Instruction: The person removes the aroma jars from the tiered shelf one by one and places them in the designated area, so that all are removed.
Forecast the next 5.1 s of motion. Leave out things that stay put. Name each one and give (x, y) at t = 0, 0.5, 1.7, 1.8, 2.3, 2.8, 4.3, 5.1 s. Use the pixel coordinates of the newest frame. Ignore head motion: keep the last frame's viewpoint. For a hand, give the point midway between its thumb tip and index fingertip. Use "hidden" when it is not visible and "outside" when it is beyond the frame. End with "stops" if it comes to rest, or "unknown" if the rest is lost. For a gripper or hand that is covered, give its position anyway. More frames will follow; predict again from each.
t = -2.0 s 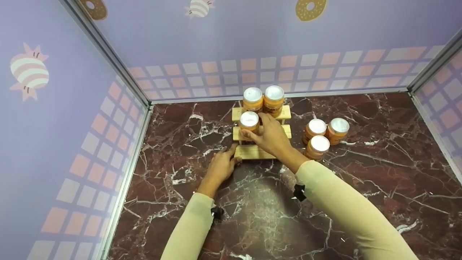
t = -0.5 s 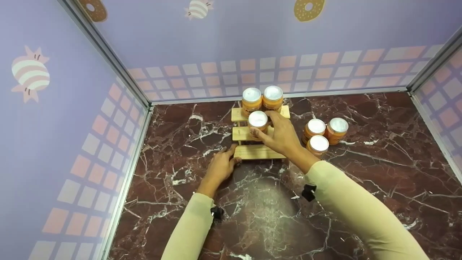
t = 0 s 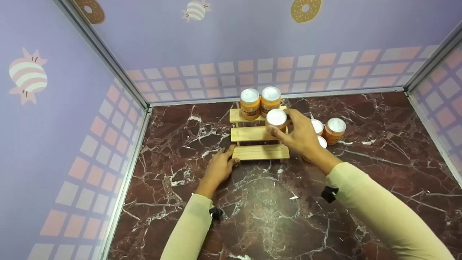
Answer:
orange aroma jar with white lid: (276, 122) (295, 119) (329, 123) (332, 124) (344, 128) (346, 135) (339, 148) (339, 148)
right hand: (272, 118) (292, 114) (328, 118) (331, 118) (343, 123) (346, 130) (337, 143) (337, 143)

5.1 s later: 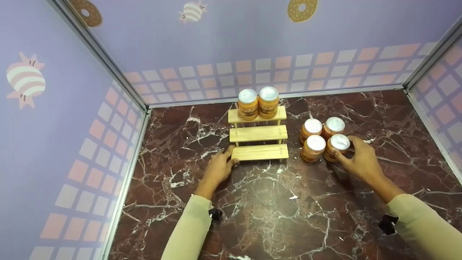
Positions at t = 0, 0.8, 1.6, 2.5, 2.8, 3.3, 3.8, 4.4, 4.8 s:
right hand: (336, 142) (336, 142) (337, 143) (336, 142) (337, 140) (337, 129) (326, 117) (304, 109) (293, 106)

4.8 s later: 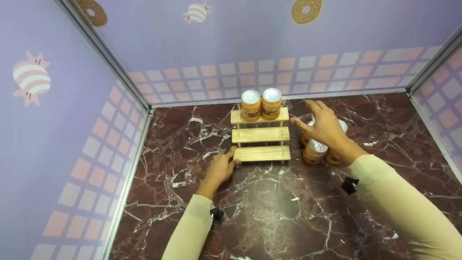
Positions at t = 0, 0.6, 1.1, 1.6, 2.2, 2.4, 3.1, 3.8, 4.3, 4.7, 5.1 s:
orange aroma jar with white lid: (271, 103) (271, 103) (271, 103) (272, 103) (272, 102) (272, 102) (273, 103) (282, 104) (289, 109) (294, 115) (299, 120)
right hand: (296, 107) (282, 103) (275, 100) (270, 98) (268, 96) (268, 95) (269, 96) (279, 99) (286, 103) (291, 108) (296, 114)

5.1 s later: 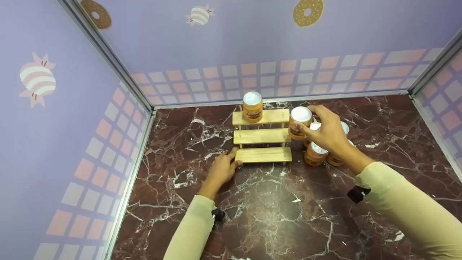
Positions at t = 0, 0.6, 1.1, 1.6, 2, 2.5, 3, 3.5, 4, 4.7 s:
orange aroma jar with white lid: (300, 121) (303, 130) (308, 137) (316, 146) (319, 154) (319, 163) (320, 168) stops
right hand: (298, 115) (302, 124) (305, 131) (314, 140) (318, 148) (318, 157) (318, 161) stops

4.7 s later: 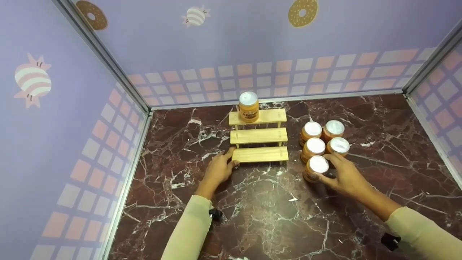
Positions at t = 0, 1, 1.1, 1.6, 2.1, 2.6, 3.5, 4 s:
right hand: (315, 163) (316, 164) (315, 164) (316, 163) (309, 147) (284, 125) (254, 103) (248, 100)

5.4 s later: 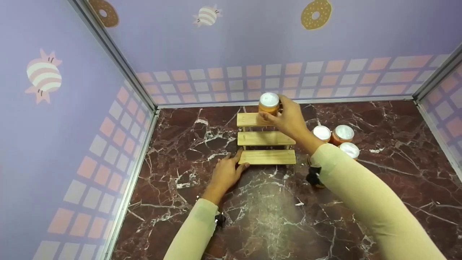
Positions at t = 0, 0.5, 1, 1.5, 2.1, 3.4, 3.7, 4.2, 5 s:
orange aroma jar with white lid: (269, 107) (286, 111) (303, 117) (314, 123) (331, 133) (355, 157) (356, 161) (355, 168) (350, 175)
right hand: (264, 104) (281, 107) (298, 113) (312, 119) (327, 129) (351, 153) (353, 158) (352, 164) (347, 170)

